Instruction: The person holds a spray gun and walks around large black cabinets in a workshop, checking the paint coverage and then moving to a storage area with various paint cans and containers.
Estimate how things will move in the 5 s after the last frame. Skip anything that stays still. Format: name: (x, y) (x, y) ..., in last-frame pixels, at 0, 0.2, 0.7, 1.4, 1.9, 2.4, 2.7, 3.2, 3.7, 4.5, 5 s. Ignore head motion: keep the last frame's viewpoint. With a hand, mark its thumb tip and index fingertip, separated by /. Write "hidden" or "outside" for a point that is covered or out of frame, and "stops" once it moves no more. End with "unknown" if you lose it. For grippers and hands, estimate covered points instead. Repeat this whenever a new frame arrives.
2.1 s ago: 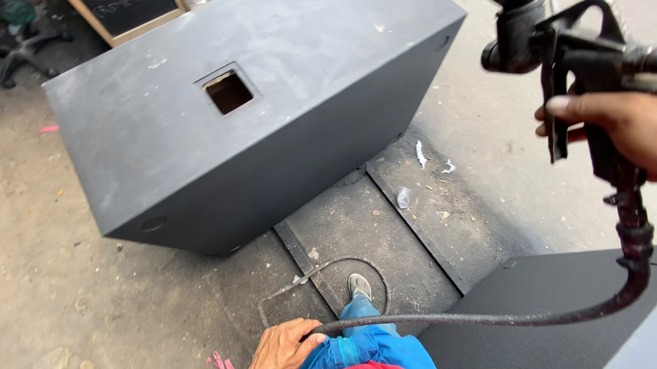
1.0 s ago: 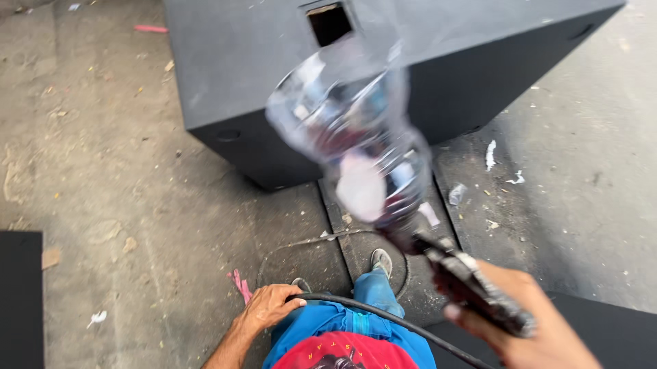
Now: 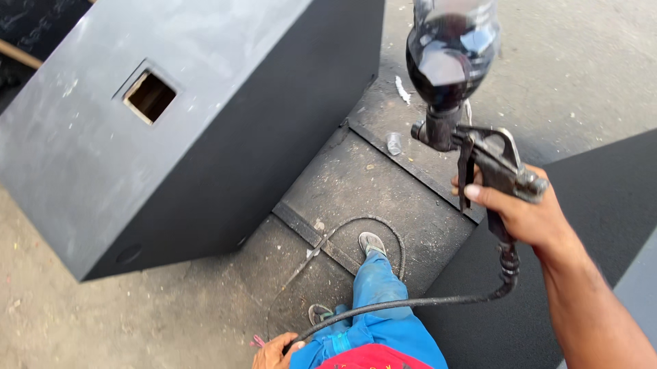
spray gun with clear paint cup: (452, 133) (498, 85) (515, 74) (307, 314) (379, 241) (466, 152) (500, 102) (428, 187) (334, 272) (360, 242) (431, 161)
black air hose: (400, 303) (409, 284) (392, 263) (246, 361) (350, 297) (407, 234) (420, 206) (384, 232) (357, 253) (341, 277) (383, 241)
left hand: (303, 340)/(301, 342) (305, 333)/(305, 331) (291, 317)/(289, 319) (266, 358)/(260, 363) (297, 335)/(291, 341) (337, 274)/(329, 280) (347, 256)/(340, 266) (337, 266)/(332, 275) (312, 312)/(319, 298) (322, 317)/(316, 324) (331, 289)/(327, 298)
right hand: (468, 193)/(470, 181) (496, 142)/(500, 134) (499, 128)/(508, 127) (345, 329)/(349, 317) (396, 277)/(388, 264) (476, 194)/(481, 191) (498, 147)/(501, 142) (446, 220)/(446, 206) (369, 283)/(369, 274) (381, 265)/(382, 257) (443, 194)/(442, 187)

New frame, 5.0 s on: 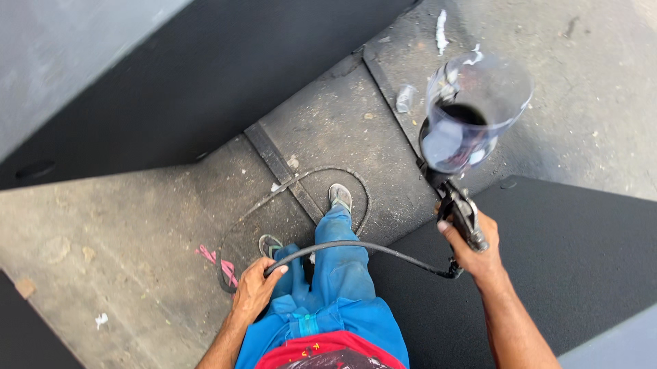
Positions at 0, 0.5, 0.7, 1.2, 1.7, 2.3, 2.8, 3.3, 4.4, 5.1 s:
spray gun with clear paint cup: (443, 179) (561, 115) (529, 130) (354, 220) (267, 260) (358, 208) (443, 149) (506, 106) (280, 231) (302, 215)
black air hose: (354, 243) (377, 225) (368, 238) (309, 265) (263, 282) (318, 262) (348, 246) (355, 231) (277, 268) (297, 266)
left hand: (284, 268)/(277, 273) (289, 259)/(284, 261) (283, 264)/(280, 267) (262, 284)/(258, 284) (249, 299)/(246, 302) (271, 289)/(268, 290) (283, 276)/(279, 275) (288, 269)/(285, 269) (254, 291)/(250, 294) (268, 289)/(264, 291)
right hand: (439, 224)/(442, 214) (519, 160)/(529, 164) (496, 177)/(503, 179) (369, 257)/(372, 249) (302, 282)/(306, 275) (367, 243)/(374, 239) (436, 191)/(439, 182) (480, 147)/(486, 150) (308, 256)/(316, 250) (323, 244)/(329, 238)

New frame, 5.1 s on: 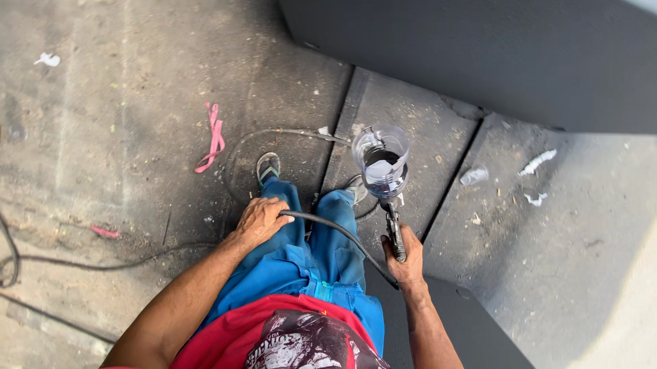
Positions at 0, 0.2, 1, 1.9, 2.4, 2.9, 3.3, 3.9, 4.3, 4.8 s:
spray gun with clear paint cup: (388, 200) (424, 217) (555, 256) (407, 201) (317, 162) (348, 167) (416, 199) (505, 234) (563, 257) (448, 220)
black air hose: (339, 228) (357, 238) (413, 254) (348, 235) (292, 206) (309, 214) (353, 231) (398, 245) (415, 242) (376, 243)
left hand: (291, 217)/(285, 215) (306, 220)/(299, 219) (341, 222)/(335, 216) (300, 213)/(292, 212) (250, 202)/(245, 201) (261, 206)/(254, 205) (303, 211)/(296, 209) (341, 217)/(333, 210) (348, 214)/(339, 208) (326, 207)/(320, 204)
right hand: (383, 236)/(392, 237) (410, 249)/(417, 247) (521, 275)/(520, 272) (397, 242)/(405, 240) (331, 211)/(336, 200) (351, 213)/(356, 206) (403, 232)/(410, 232) (477, 256)/(479, 260) (522, 267)/(525, 270) (430, 255)/(441, 248)

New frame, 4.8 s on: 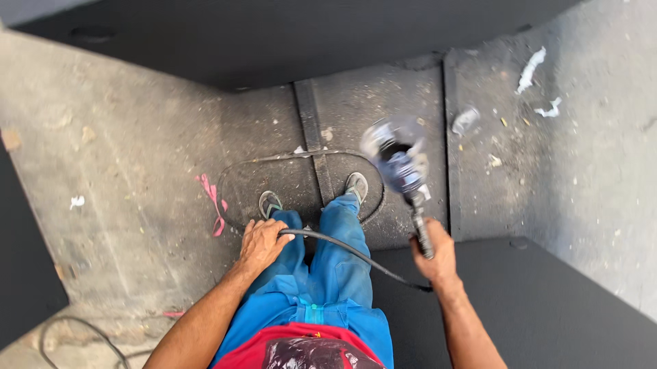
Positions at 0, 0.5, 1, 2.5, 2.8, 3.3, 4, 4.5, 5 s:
spray gun with clear paint cup: (413, 195) (287, 202) (387, 203) (293, 231) (398, 224) (604, 228) (344, 255) (468, 117) outside
black air hose: (349, 248) (275, 237) (331, 248) (298, 157) (328, 251) (381, 257) (267, 246) (292, 269) outside
left hand: (289, 235)/(284, 234) (241, 247)/(237, 245) (274, 246)/(271, 243) (247, 251)/(221, 224) (269, 247)/(261, 240) (305, 244)/(294, 235) (251, 242)/(241, 235) (231, 228)/(208, 223) outside
right hand: (409, 237)/(417, 226) (318, 243)/(318, 231) (387, 243)/(393, 239) (320, 273)/(326, 261) (394, 263)/(400, 249) (545, 260)/(556, 253) (364, 301)/(366, 285) (427, 246)/(429, 193) outside

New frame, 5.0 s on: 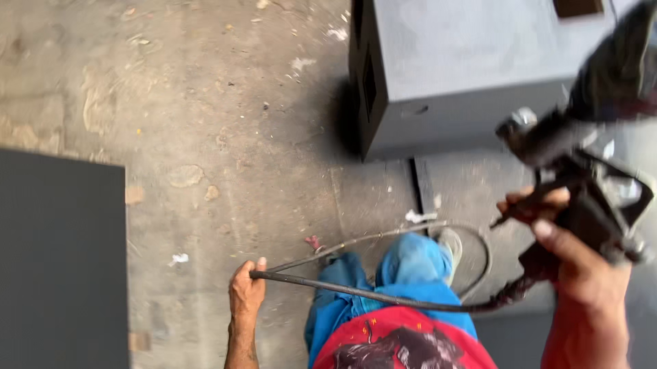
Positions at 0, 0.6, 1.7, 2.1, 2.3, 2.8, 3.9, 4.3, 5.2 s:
spray gun with clear paint cup: (560, 154) (409, 80) outside outside outside outside outside outside outside
black air hose: (370, 294) (248, 178) (50, 12) outside outside outside outside outside outside
left hand: (263, 262)/(250, 281) (183, 183)/(161, 173) outside outside outside outside outside outside outside
right hand: (538, 231)/(530, 204) (360, 127)/(380, 110) (85, 0)/(77, 1) outside outside outside outside outside outside

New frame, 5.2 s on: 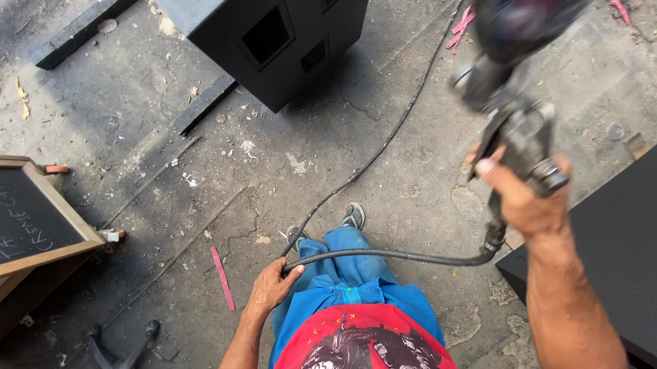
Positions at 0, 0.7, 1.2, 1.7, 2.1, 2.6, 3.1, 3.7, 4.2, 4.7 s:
spray gun with clear paint cup: (498, 103) (507, 94) (414, 169) (440, 150) (494, 116) (386, 200) (445, 135) (378, 188) (428, 135) (426, 128)
black air hose: (385, 253) (391, 244) (371, 256) (370, 255) (370, 245) (333, 263) (352, 259) (355, 272) (372, 251) (379, 248)
left hand: (301, 267)/(284, 278) (305, 270)/(287, 282) (306, 271)/(290, 282) (312, 269)/(298, 278) (307, 259)/(295, 268) (303, 267)/(287, 273) (292, 272)/(287, 275) (300, 276)/(285, 281) (312, 266)/(299, 273) (315, 263)/(303, 271)
right hand: (479, 165)/(481, 159) (491, 153)/(500, 148) (429, 214)/(423, 205) (445, 201)/(448, 195) (475, 169)/(474, 170) (403, 237)/(399, 228) (439, 180)/(441, 184) (394, 223)/(392, 219) (433, 176)/(431, 173) (428, 168)/(428, 166)

